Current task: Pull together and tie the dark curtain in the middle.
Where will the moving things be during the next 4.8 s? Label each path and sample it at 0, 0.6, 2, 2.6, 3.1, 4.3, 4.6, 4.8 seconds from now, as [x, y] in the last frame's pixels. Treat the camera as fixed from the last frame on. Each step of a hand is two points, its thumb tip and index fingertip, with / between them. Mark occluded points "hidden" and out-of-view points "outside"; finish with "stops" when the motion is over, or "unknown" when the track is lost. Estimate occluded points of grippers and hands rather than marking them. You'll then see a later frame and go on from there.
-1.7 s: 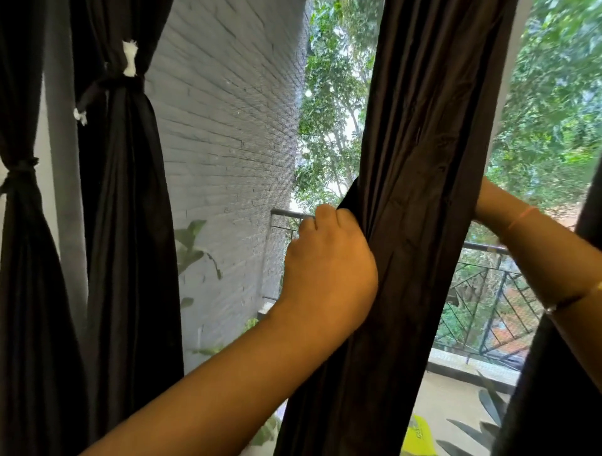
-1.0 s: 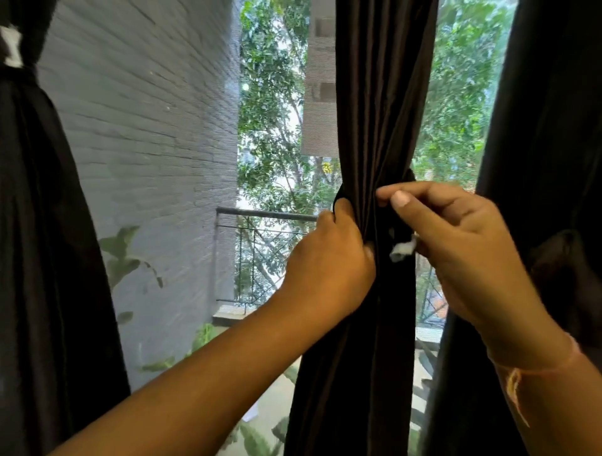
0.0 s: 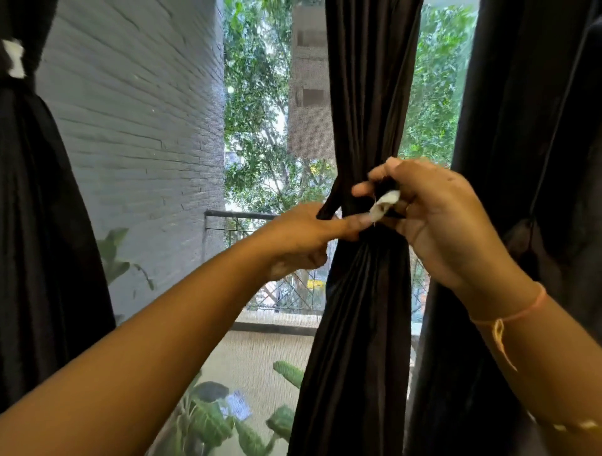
dark brown curtain panel: [369, 226] [372, 227] [342, 194] [339, 181] [380, 175] [390, 179] [405, 178] [393, 178]
dark fabric tieback with white tab: [367, 205] [350, 199] [352, 175] [350, 163] [384, 170] [393, 175] [408, 176] [396, 177]
left hand: [371, 214]/[367, 220] [362, 204]/[379, 219] [349, 210]/[350, 188] [351, 141]/[320, 149] [389, 174]/[376, 173] [356, 153]/[364, 145] [367, 161]/[379, 158] [358, 166]/[366, 156]
right hand: [385, 160]/[375, 176] [346, 158]/[349, 222] [380, 138]/[348, 126] [334, 139]/[334, 162] [374, 154]/[385, 157] [423, 162]/[446, 185] [453, 170]/[466, 191] [431, 170]/[446, 191]

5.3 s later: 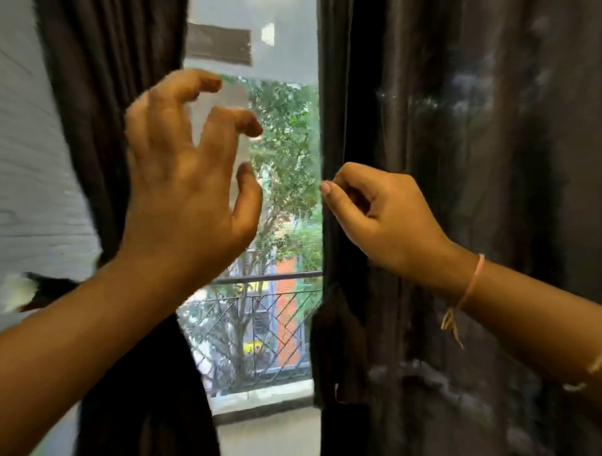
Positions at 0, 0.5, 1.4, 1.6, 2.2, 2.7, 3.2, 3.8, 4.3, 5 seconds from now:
dark brown curtain panel: [461, 226] [461, 226] [461, 43] [393, 38] [360, 57] [376, 114] [394, 140] [412, 183] [422, 190] [418, 196]
left hand: [242, 165]/[238, 128] [371, 58]/[379, 5] outside outside outside [258, 61]/[257, 28] [280, 120]/[243, 28] [311, 197]/[321, 141] [329, 174]/[324, 155] [316, 181]/[311, 156]
right hand: [319, 180]/[342, 206] [489, 81]/[494, 78] outside outside outside [310, 47]/[297, 16] [297, 90]/[328, 17] [312, 140]/[324, 143] [313, 132]/[321, 151] [320, 146]/[333, 155]

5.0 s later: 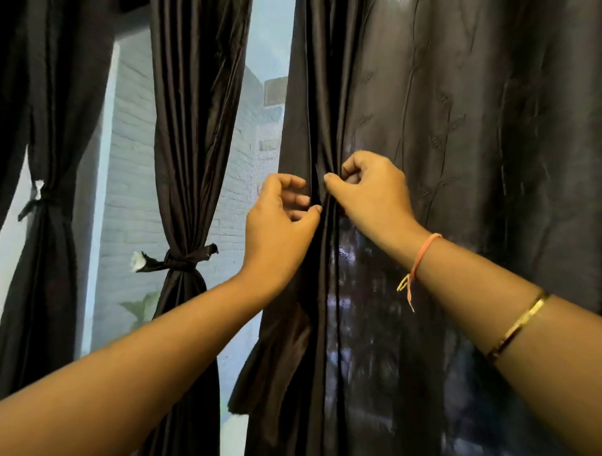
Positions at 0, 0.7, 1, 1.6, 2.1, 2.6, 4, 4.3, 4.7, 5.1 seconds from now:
dark brown curtain panel: [437, 221] [434, 241] [436, 250] [441, 258] [470, 228] [516, 109] [443, 168] [457, 194] [469, 234] [468, 188]
left hand: [317, 204]/[305, 182] [317, 221]/[314, 202] [316, 247]/[320, 227] [329, 247]/[334, 255] [337, 188]/[330, 173] [376, 92]/[363, 92] [346, 202]/[349, 173] [363, 214]/[367, 186] [352, 231]/[339, 160] [370, 230]/[355, 161]
right hand: [328, 170]/[341, 178] [321, 210]/[331, 214] [338, 246]/[346, 247] [330, 262]/[328, 257] [428, 142]/[425, 133] [538, 6]/outside [335, 164]/[352, 98] [351, 197]/[353, 137] [399, 154]/[383, 139] [526, 91]/[567, 26]

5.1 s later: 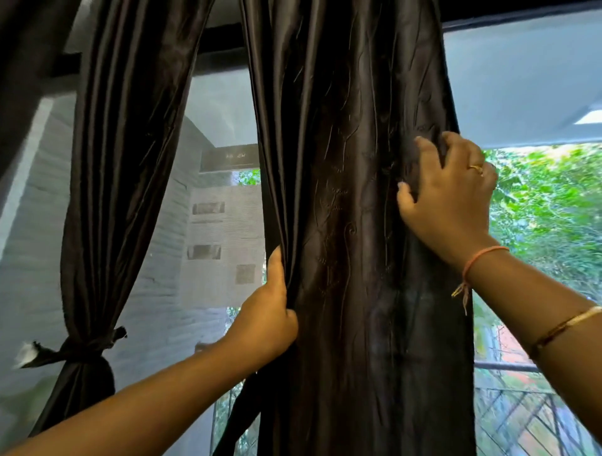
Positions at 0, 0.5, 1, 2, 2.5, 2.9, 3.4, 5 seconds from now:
dark brown curtain panel: [372, 263] [339, 262] [318, 346] [334, 391] [339, 380] [337, 380] [343, 386] [323, 384]
dark fabric tieback with white tab: [240, 414] [240, 414] [240, 414] [297, 447] outside outside [323, 441] [293, 449]
left hand: [289, 303]/[272, 236] [297, 303]/[283, 241] [307, 352]/[310, 307] [301, 430]/[332, 414] [329, 412]/[347, 383] [341, 403]/[350, 385] [333, 396]/[347, 385] [311, 378]/[322, 388]
right hand: [406, 184]/[426, 140] [349, 220]/[349, 207] [320, 319]/[321, 308] [342, 400]/[333, 367] [344, 386]/[326, 351] [342, 380]/[327, 355] [316, 373]/[331, 356] [330, 358]/[328, 377]

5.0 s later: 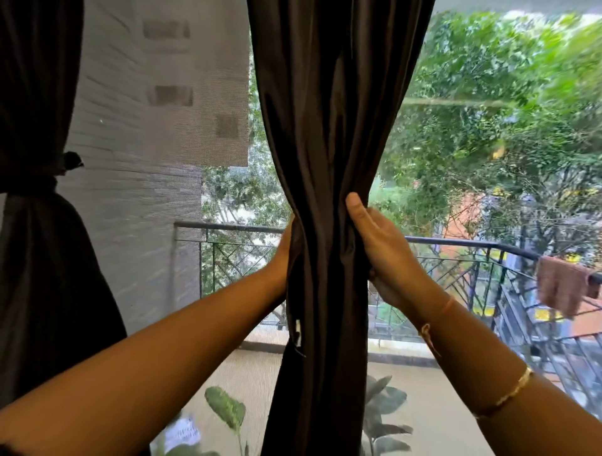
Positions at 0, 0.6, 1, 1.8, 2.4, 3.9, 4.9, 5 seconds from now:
dark brown curtain panel: [327, 226] [326, 233] [321, 219] [322, 226] [327, 214] [322, 218] [314, 222] [307, 226]
dark fabric tieback with white tab: [298, 277] [291, 267] [285, 258] [303, 250] [320, 238] [324, 218] [311, 222] [307, 227]
right hand: [343, 194]/[332, 220] [310, 213]/[361, 231] [301, 219]/[323, 222] [326, 205]/[340, 227] [306, 256]/[328, 276] [341, 230]/[338, 214] [327, 180]/[318, 190] [322, 181]/[309, 192]

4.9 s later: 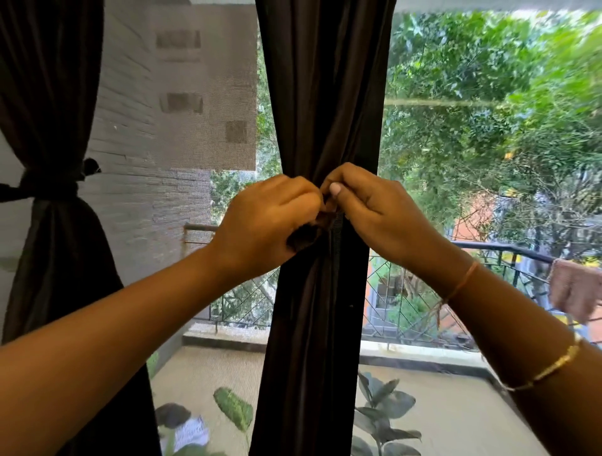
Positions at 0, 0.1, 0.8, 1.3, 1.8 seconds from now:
dark brown curtain panel: [318, 226] [311, 230] [305, 223] [325, 225] [322, 224]
left hand: [314, 216]/[304, 218] [315, 211]/[300, 221] [321, 250]/[333, 248] [291, 238]/[284, 239] [288, 248]/[281, 256]
right hand: [331, 185]/[322, 194] [326, 186]/[313, 197] [316, 216]/[309, 200] [372, 199]/[380, 202] [371, 200]/[377, 203]

